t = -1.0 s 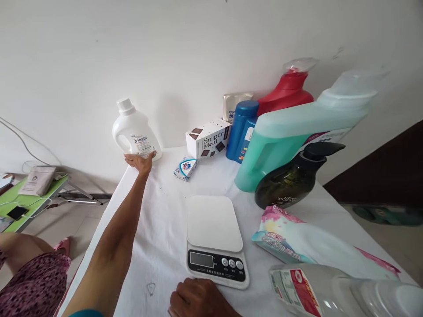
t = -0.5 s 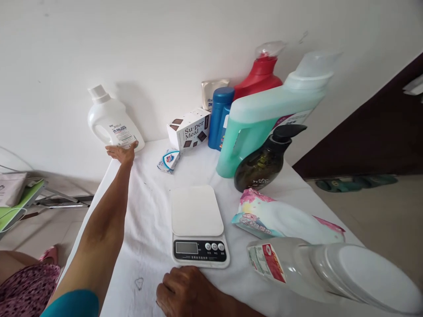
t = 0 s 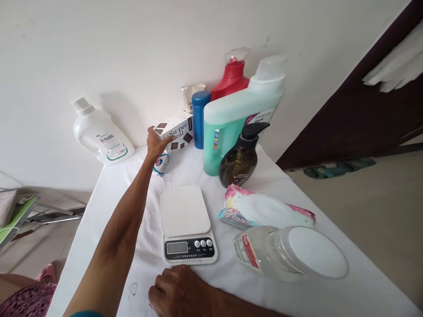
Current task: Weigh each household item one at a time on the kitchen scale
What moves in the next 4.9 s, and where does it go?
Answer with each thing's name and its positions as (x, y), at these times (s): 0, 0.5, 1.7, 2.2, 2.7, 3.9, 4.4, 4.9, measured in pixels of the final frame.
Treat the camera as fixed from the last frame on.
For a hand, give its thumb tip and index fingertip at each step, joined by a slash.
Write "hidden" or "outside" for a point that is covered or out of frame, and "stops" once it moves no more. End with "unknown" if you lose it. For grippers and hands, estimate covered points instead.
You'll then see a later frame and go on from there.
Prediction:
white Super Meal box: (174, 133) (146, 130) (181, 199) (181, 199) (181, 200) (135, 146) stops
small blue and white soap box: (161, 164) (161, 164) (161, 164) (161, 164) (161, 164) (161, 164) (160, 163) (166, 193)
left hand: (176, 139)/(157, 126) (142, 141)/(117, 129) (142, 192)/(143, 198) (143, 194)/(145, 207) (162, 228)/(142, 181) (129, 152)/(109, 140) (168, 172)/(152, 156) (169, 201)/(160, 182)
right hand: (157, 296)/(158, 300) (155, 300)/(157, 297) (156, 298)/(158, 298) (159, 297)/(162, 301) (160, 290)/(163, 297) (150, 292)/(161, 292) (152, 297)/(158, 294) (154, 297)/(156, 296)

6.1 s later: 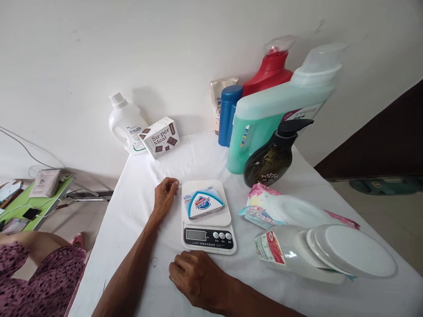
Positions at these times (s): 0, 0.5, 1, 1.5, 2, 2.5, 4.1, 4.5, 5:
small blue and white soap box: (204, 203) (204, 203) (204, 203) (204, 203) (204, 203) (162, 146) (154, 124) stops
clear bottle with white cap: (311, 252) (311, 252) (311, 252) (311, 252) (311, 252) (311, 252) (210, 192) (186, 176) (189, 180)
left hand: (177, 181)/(178, 185) (179, 182)/(178, 185) (179, 182)/(178, 185) (179, 182)/(179, 185) (202, 208)/(189, 179) (165, 157)/(154, 147) (253, 209)/(226, 184) (205, 179)/(190, 172) (155, 175)/(168, 180)
right hand: (178, 273)/(178, 280) (178, 273)/(178, 280) (177, 274)/(177, 279) (178, 273)/(177, 279) (175, 273)/(175, 275) (170, 268)/(173, 269) (166, 273)/(168, 268) (169, 273)/(171, 270) (172, 274)/(174, 274)

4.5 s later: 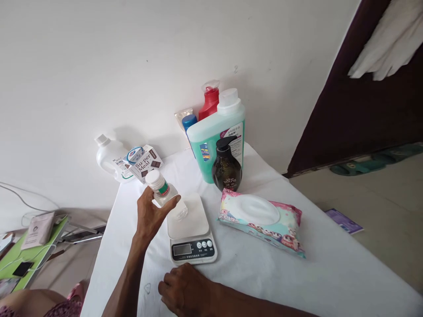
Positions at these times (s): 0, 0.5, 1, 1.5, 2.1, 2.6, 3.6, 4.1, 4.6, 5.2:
clear bottle with white cap: (167, 195) (171, 198) (171, 198) (171, 198) (169, 197) (117, 186) (127, 176) stops
pink and teal wet wipes pack: (260, 220) (260, 220) (260, 220) (260, 220) (260, 220) (260, 220) (260, 220) (265, 223) (216, 217) (182, 214)
left hand: (177, 195)/(166, 192) (139, 200)/(155, 202) (155, 208)/(157, 210) (156, 208)/(158, 210) (180, 205)/(169, 198) (131, 187)/(121, 195) (186, 197)/(173, 177) (268, 242)/(267, 204) (222, 232)/(211, 196) (186, 229)/(173, 191)
right hand: (166, 300)/(168, 296) (169, 299)/(170, 299) (176, 298)/(172, 304) (176, 299)/(171, 302) (167, 299)/(170, 299) (169, 296)/(172, 298) (166, 298)/(166, 295) unknown

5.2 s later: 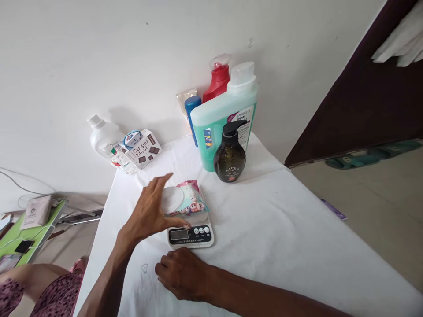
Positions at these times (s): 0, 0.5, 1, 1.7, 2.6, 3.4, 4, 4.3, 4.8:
pink and teal wet wipes pack: (180, 201) (178, 204) (178, 204) (178, 204) (163, 199) (152, 166) (152, 162) (151, 160) (145, 165)
left hand: (184, 215)/(172, 177) (148, 197)/(153, 205) (154, 201)/(157, 202) (143, 210)/(149, 189) (164, 216)/(141, 198) (157, 175)/(138, 170) (154, 174)/(157, 161) (155, 173)/(155, 159) (239, 167)/(224, 150)
right hand: (162, 278)/(165, 276) (166, 276)/(169, 278) (167, 276)/(171, 281) (167, 275)/(171, 280) (166, 274)/(170, 281) (168, 275)/(171, 281) (168, 277)/(168, 278) (163, 279)/(165, 276) (159, 279)/(162, 272)

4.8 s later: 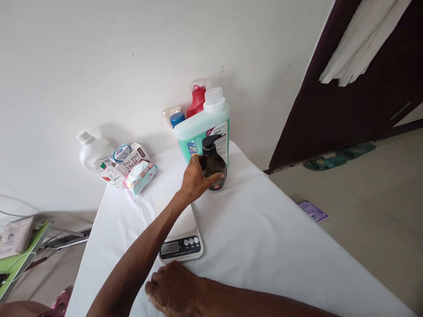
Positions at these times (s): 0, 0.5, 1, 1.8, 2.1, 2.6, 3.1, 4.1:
dark green pump bottle: (213, 167) (192, 171) (157, 195) (161, 199) (161, 199) (161, 199) (161, 199) (108, 198)
left hand: (222, 176)/(208, 161) (203, 180)/(186, 169) (169, 201)/(153, 188) (131, 200)/(144, 198) (146, 208)/(148, 212) (149, 210)/(150, 213) (140, 212)/(142, 201) (121, 201)/(110, 202)
right hand: (151, 301)/(154, 292) (152, 300)/(155, 294) (152, 296)/(156, 294) (157, 295)/(157, 296) (162, 294)/(160, 299) (162, 294)/(164, 302) (160, 293)/(161, 299) (165, 292)/(167, 300)

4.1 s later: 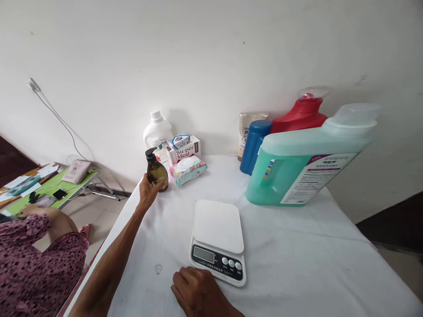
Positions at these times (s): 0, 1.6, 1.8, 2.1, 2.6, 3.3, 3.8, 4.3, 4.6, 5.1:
dark green pump bottle: (157, 173) (168, 157) stops
large jug of green liquid: (301, 164) (333, 188) (365, 194) (261, 182) (215, 184) (218, 186) (218, 186) (218, 186) (218, 186) (199, 184)
left hand: (164, 181)/(155, 177) (352, 163)/(307, 178) (371, 166)/(303, 184) (244, 167)/(203, 183) (196, 177)/(175, 189) (157, 177)/(174, 189) (176, 195)/(169, 211) (180, 197)/(172, 211) (172, 193)/(182, 190) (184, 178)/(172, 190)
right hand: (180, 286)/(180, 294) (166, 277)/(174, 286) (165, 278)/(172, 284) (170, 290)/(172, 285) (170, 285)/(174, 287) (173, 284)/(177, 289) (177, 287)/(178, 293) (176, 288)/(178, 293) stops

